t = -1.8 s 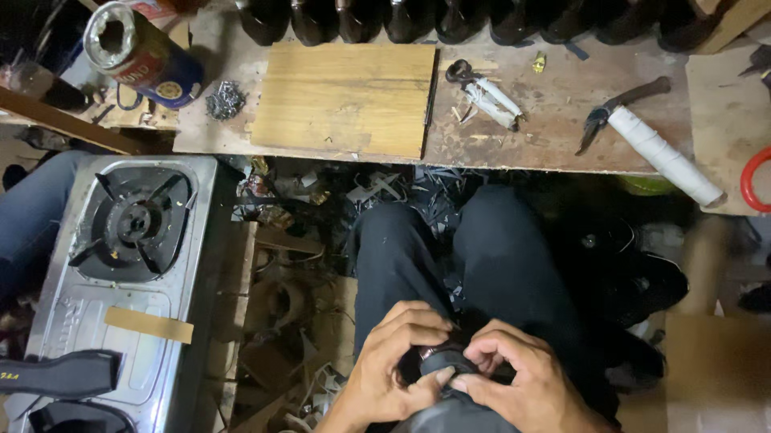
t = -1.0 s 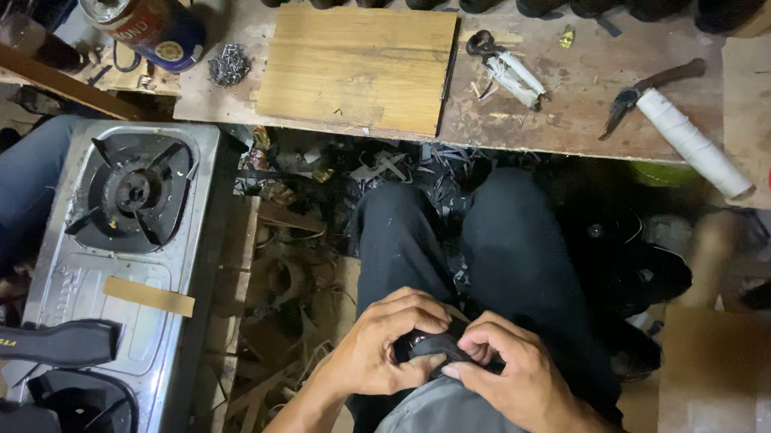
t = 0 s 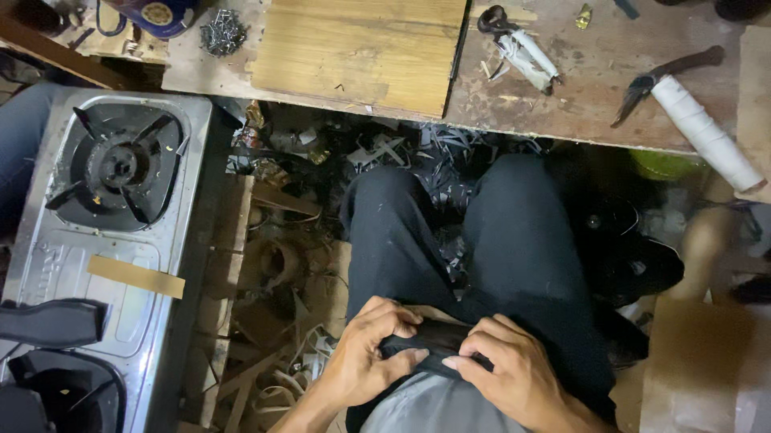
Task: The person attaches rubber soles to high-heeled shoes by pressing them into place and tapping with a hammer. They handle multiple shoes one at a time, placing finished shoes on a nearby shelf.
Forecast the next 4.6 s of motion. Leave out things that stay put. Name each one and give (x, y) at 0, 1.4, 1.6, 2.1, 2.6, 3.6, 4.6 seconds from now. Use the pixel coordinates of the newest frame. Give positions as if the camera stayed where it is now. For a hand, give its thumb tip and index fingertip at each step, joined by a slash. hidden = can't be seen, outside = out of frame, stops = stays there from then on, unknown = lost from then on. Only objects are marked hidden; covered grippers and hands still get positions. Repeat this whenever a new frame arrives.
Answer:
dark brown shoe with black sole on a wooden last: (431, 343) (485, 340) (489, 349) (476, 357) (466, 364) (430, 300) (459, 306)
left hand: (422, 358)/(408, 337) (479, 366)/(476, 306) (489, 381)/(486, 316) (481, 386)/(479, 330) (472, 394)/(477, 338) (381, 330)/(375, 285) (445, 335)/(453, 298)
right hand: (450, 364)/(468, 358) (501, 364)/(500, 336) (504, 367)/(513, 357) (488, 373)/(503, 353) (490, 383)/(491, 358) (476, 321)/(479, 282) (466, 328)/(480, 317)

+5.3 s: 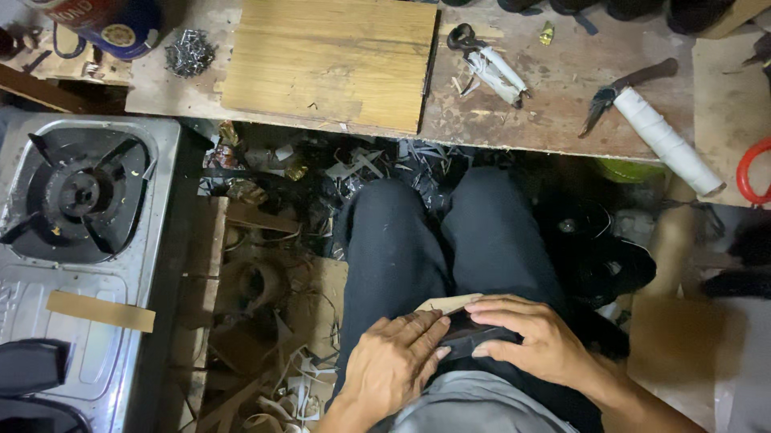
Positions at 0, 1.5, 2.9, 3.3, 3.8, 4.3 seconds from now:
dark brown shoe with black sole on a wooden last: (455, 327) (427, 344) (448, 302) (453, 289) (463, 274) (502, 393)
hammer with white wrapped handle: (649, 124) (649, 124) (537, 311) (539, 282) (557, 305) (615, 409)
left hand: (444, 353)/(443, 322) (393, 275)/(403, 269) (461, 234)/(451, 234) (488, 287)/(448, 243) (495, 291)/(479, 246) (525, 404)/(521, 366)
right hand: (482, 354)/(476, 319) (492, 266)/(494, 242) (499, 290)/(496, 283) (493, 261)/(492, 260) (535, 297)/(520, 274) (568, 417)/(550, 379)

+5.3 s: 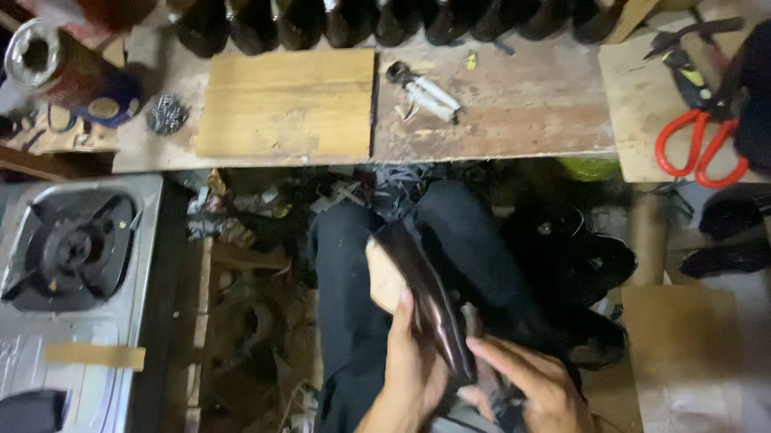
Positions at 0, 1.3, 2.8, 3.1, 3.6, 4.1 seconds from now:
dark brown shoe with black sole on a wooden last: (419, 301) (421, 300) (424, 307) (417, 289) (418, 279) (406, 307)
hammer with white wrapped handle: (496, 385) (495, 300) (499, 292) (505, 275) (508, 239) (533, 318)
left hand: (401, 301)/(439, 302) (408, 307)/(442, 310) (413, 256)/(410, 250) (418, 258)/(410, 248) (431, 264)/(416, 249) (423, 336)/(407, 289)
right hand: (476, 398)/(480, 342) (474, 313)/(466, 297) (480, 281)/(471, 279) (479, 275)/(473, 276) (478, 255)/(465, 254) (504, 332)/(487, 311)

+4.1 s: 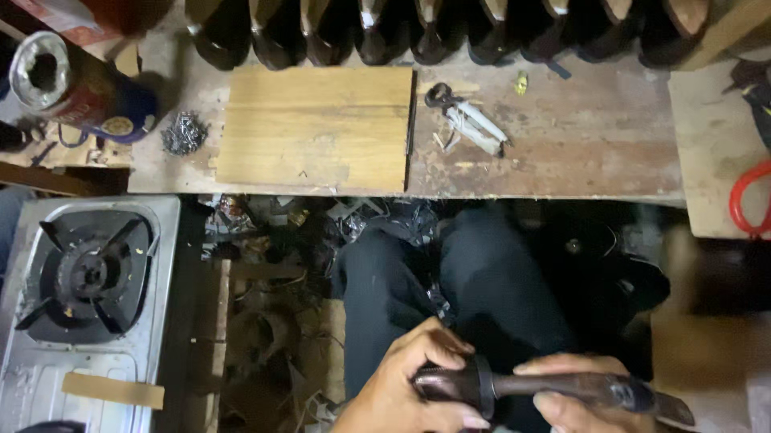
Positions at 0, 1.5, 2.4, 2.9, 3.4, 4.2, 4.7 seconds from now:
dark brown shoe with black sole on a wooden last: (455, 387) (439, 372) (455, 343) (456, 353) (454, 346) (465, 282) (455, 285)
hammer with white wrapped handle: (590, 395) (519, 422) (566, 386) (566, 386) (524, 347) (524, 363) outside
left hand: (474, 423)/(457, 367) (389, 365)/(432, 368) (455, 363)/(462, 347) (451, 372)/(461, 350) (456, 378)/(463, 352) (432, 362)/(427, 278) (408, 302)/(407, 272)
right hand: (551, 398)/(531, 369) outside/(488, 423) (524, 380)/(506, 367) (533, 375)/(526, 371) (492, 326)/(481, 339) (498, 395)/(517, 334) outside

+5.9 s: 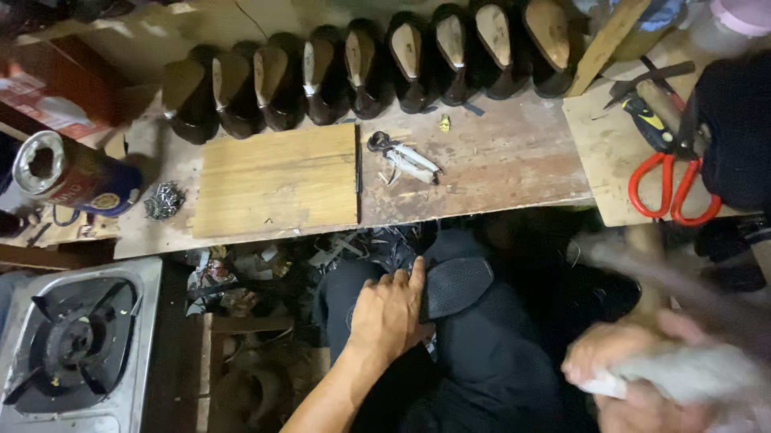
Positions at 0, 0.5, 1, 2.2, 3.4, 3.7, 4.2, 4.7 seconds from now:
dark brown shoe with black sole on a wooden last: (428, 295) (426, 293) (429, 290) (423, 288) (451, 351) (431, 302) (429, 299) (406, 293)
hammer with white wrapped handle: (675, 361) (623, 372) (500, 338) (562, 262) (538, 149) stops
left hand: (430, 334)/(417, 256) (410, 313)/(413, 257) (424, 323)/(414, 256) (424, 330)/(406, 250) (398, 371)/(434, 317) (387, 334)/(402, 310) (360, 318)/(395, 330) (350, 328)/(386, 315)
right hand: (594, 372)/(578, 354) (600, 414)/(552, 371) (502, 365)/(510, 344) (551, 294)/(568, 300) (499, 293)/(488, 270) (497, 232)/(479, 236) (485, 219)/(471, 238) (465, 234)/(462, 205)

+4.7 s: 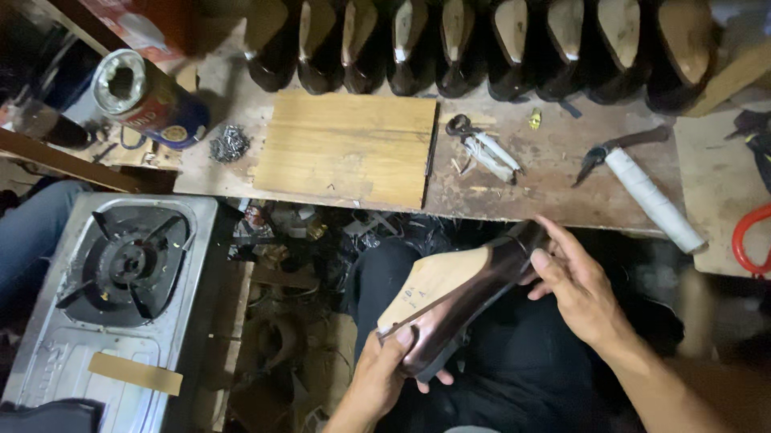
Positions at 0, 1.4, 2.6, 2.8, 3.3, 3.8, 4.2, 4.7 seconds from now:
dark brown shoe with black sole on a wooden last: (455, 298) (219, 17) outside stops
left hand: (403, 327)/(436, 319) (230, 13)/(213, 5) outside outside outside outside outside outside
right hand: (538, 255)/(537, 220) (497, 168)/(504, 154) (496, 158)/(500, 146) (496, 158)/(501, 146) (495, 155)/(502, 146) stops

